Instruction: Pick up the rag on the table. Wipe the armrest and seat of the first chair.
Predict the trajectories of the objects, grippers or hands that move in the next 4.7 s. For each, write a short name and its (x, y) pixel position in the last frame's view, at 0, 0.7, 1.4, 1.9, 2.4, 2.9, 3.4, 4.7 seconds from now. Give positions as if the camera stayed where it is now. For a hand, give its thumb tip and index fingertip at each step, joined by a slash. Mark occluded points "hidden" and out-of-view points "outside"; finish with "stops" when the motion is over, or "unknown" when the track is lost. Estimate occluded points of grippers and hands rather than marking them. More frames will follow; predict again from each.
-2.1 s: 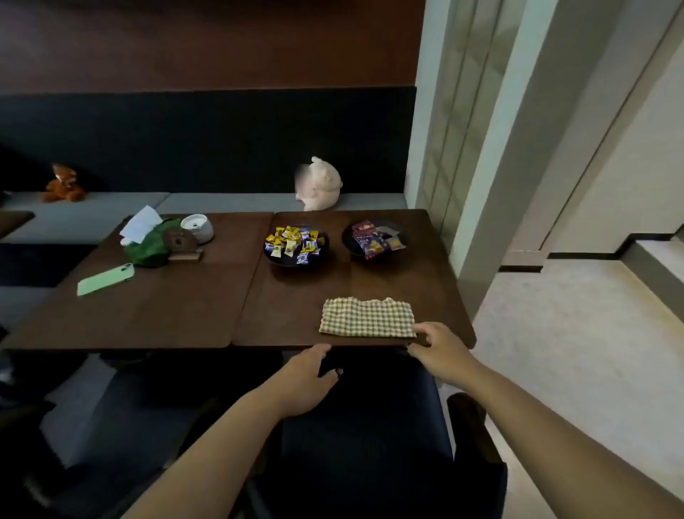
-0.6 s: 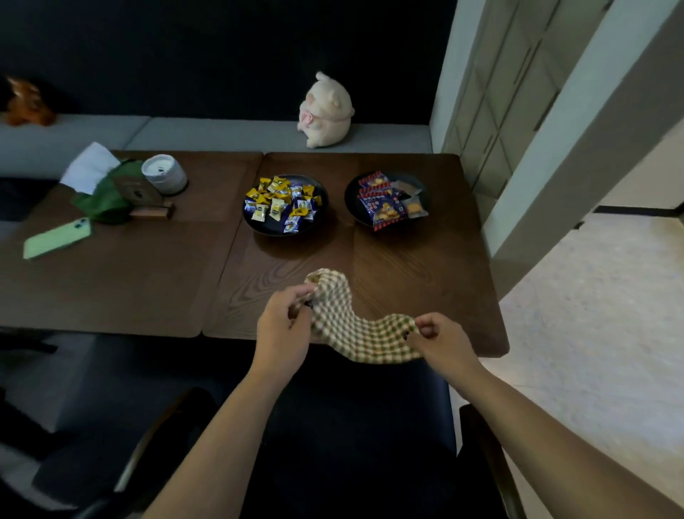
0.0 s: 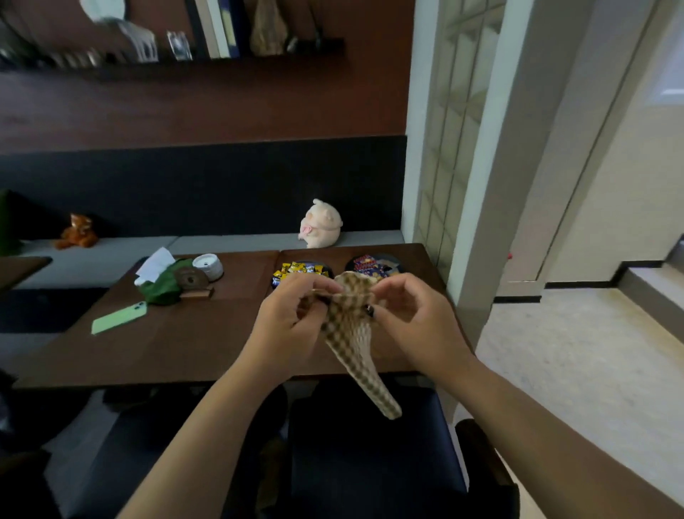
green and cream checkered rag: (353, 332) outside hidden outside outside (621, 459) (508, 450) (485, 425)
left hand: (316, 305)/(344, 292) outside/(58, 441) outside outside (473, 510)/(463, 476) (490, 424)/(490, 411) (470, 457)/(473, 455) (429, 466)/(426, 464)
right hand: (372, 310)/(373, 295) outside unknown

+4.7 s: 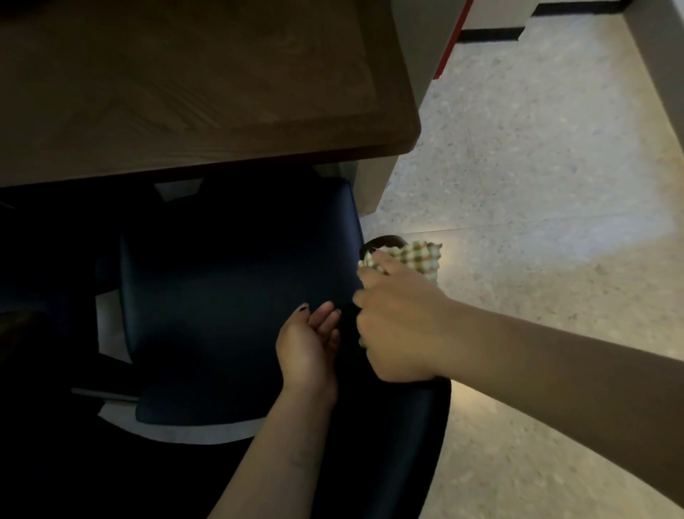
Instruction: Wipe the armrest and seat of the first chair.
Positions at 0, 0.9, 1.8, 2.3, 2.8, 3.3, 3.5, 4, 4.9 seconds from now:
green and cream checkered rag: (408, 263) (396, 287) (373, 253) (356, 274) (386, 329) (403, 386) (403, 417) (387, 454) outside
left hand: (309, 313)/(310, 303) (382, 280)/(387, 260) (371, 300)/(382, 278) (359, 320)/(365, 304) (373, 366)/(381, 345) (380, 368)/(383, 349) (374, 441)/(380, 409) outside outside
right hand: (355, 339)/(362, 325) (399, 293)/(403, 240) (394, 236)/(380, 222) (352, 255)/(347, 261) (388, 333)/(365, 305) (424, 381)/(402, 351) (434, 420)/(417, 384) (406, 465)/(395, 423) outside/(363, 505)

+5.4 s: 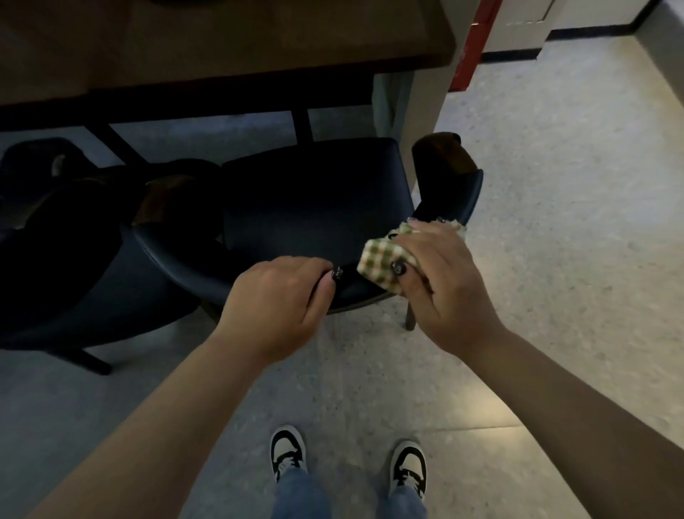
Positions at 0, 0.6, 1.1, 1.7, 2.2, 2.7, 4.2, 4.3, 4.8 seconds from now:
green and cream checkered rag: (391, 259) (235, 287) (131, 235) (146, 192) (170, 182) (198, 195) (192, 176) (203, 185) (213, 228)
left hand: (332, 272)/(329, 274) (154, 246)/(177, 235) (87, 224)/(110, 212) (117, 206)/(128, 202) (137, 175)/(162, 181) (159, 180)/(152, 180) (140, 189)/(145, 183) (153, 187)/(145, 183) (151, 186)/(141, 181)
right hand: (405, 257)/(399, 240) (235, 296)/(247, 274) (134, 241)/(143, 218) (144, 179)/(152, 181) (168, 167)/(179, 186) (202, 192)/(191, 211) (194, 174)/(194, 189) (201, 193)/(194, 206) (216, 231)/(211, 239)

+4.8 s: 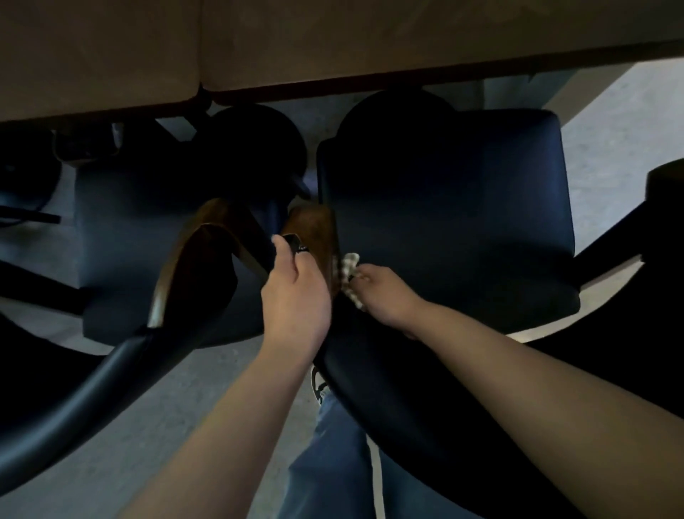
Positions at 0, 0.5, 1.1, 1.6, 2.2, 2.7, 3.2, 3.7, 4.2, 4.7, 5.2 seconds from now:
green and cream checkered rag: (351, 276) (350, 348) (373, 305) (413, 326) (420, 335) (383, 308) (408, 321) (425, 384) (429, 328) (496, 451) (432, 348)
left hand: (298, 249)/(273, 226) (299, 247)/(273, 225) (354, 268)/(349, 224) (361, 277)/(370, 272) (360, 273)/(369, 272) (344, 265)/(355, 247) (344, 345)/(283, 326) (340, 343)/(284, 319) (344, 340)/(288, 316) (345, 342)/(287, 317) (407, 345)/(411, 314)
right hand: (353, 277)/(352, 293) (355, 334)/(341, 334) (374, 298)/(354, 299) (406, 323)/(410, 313) (425, 331)/(403, 312) (385, 315)/(367, 306) (411, 325)/(392, 317) (445, 397)/(402, 365) (440, 336)/(433, 338) (535, 473)/(461, 439) (457, 358)/(429, 345)

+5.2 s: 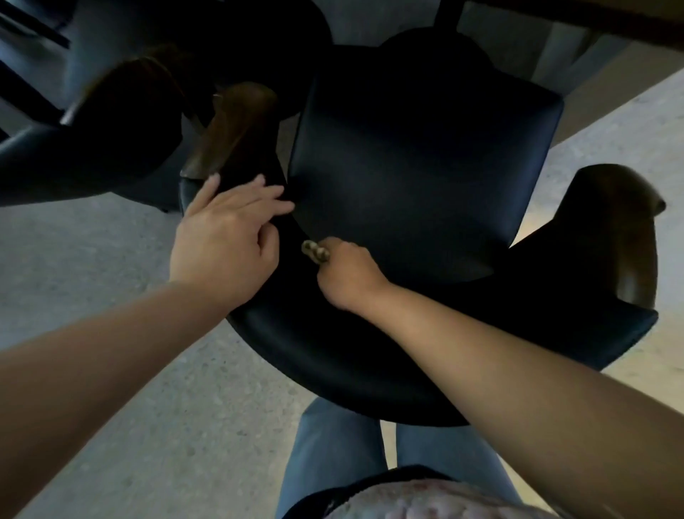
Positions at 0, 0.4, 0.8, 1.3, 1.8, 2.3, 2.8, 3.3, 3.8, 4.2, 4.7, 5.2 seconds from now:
green and cream checkered rag: (315, 253) (386, 278) (500, 264) (344, 271) (478, 298) (472, 329) (282, 265) (372, 281) (318, 243) (318, 279) (273, 296) (261, 303)
left hand: (267, 220)/(287, 201) (272, 222)/(289, 227) (270, 222)/(286, 232) (270, 221)/(286, 233) (267, 221)/(285, 233) (267, 221)/(284, 233) (257, 218)/(270, 196) (258, 223)/(275, 225) (257, 224)/(274, 227) (260, 219)/(275, 226) (264, 215)/(280, 224) (267, 215)/(282, 226)
right hand: (329, 266)/(317, 252) (394, 286)/(389, 281) (504, 261)/(510, 258) (354, 281)/(348, 274) (493, 304)/(470, 287) (486, 320)/(466, 311) (285, 277)/(274, 253) (384, 291)/(382, 289) (324, 245)/(318, 253) (333, 293)/(318, 278) (287, 330)/(289, 294) (277, 332)/(279, 292)

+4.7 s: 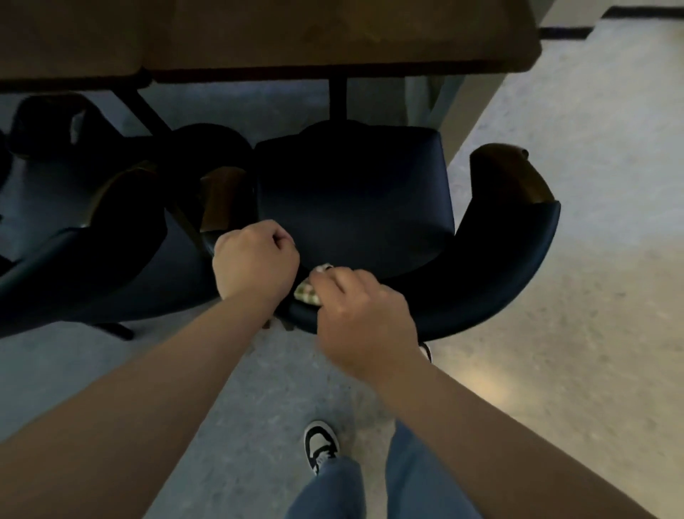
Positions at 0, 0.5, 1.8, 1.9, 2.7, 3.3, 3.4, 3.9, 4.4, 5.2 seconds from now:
green and cream checkered rag: (311, 288) (305, 294) (269, 322) (231, 325) (248, 242) (208, 289) (210, 286) (266, 297) (275, 286) (294, 298)
left hand: (279, 236)/(291, 242) (282, 235)/(294, 241) (212, 204)/(239, 205) (202, 186)/(234, 210) (199, 199)/(219, 175) (202, 211)/(213, 235) (198, 210)/(225, 215) (209, 210)/(230, 209) (208, 208)/(224, 213) (224, 258)/(250, 250)
right hand: (334, 306)/(321, 285) (327, 308)/(315, 282) (287, 339)/(266, 304) (249, 339)/(229, 308) (253, 274)/(240, 253) (228, 304)/(213, 279) (230, 306)/(210, 280) (264, 320)/(262, 304) (274, 299)/(261, 283) (295, 311)/(279, 299)

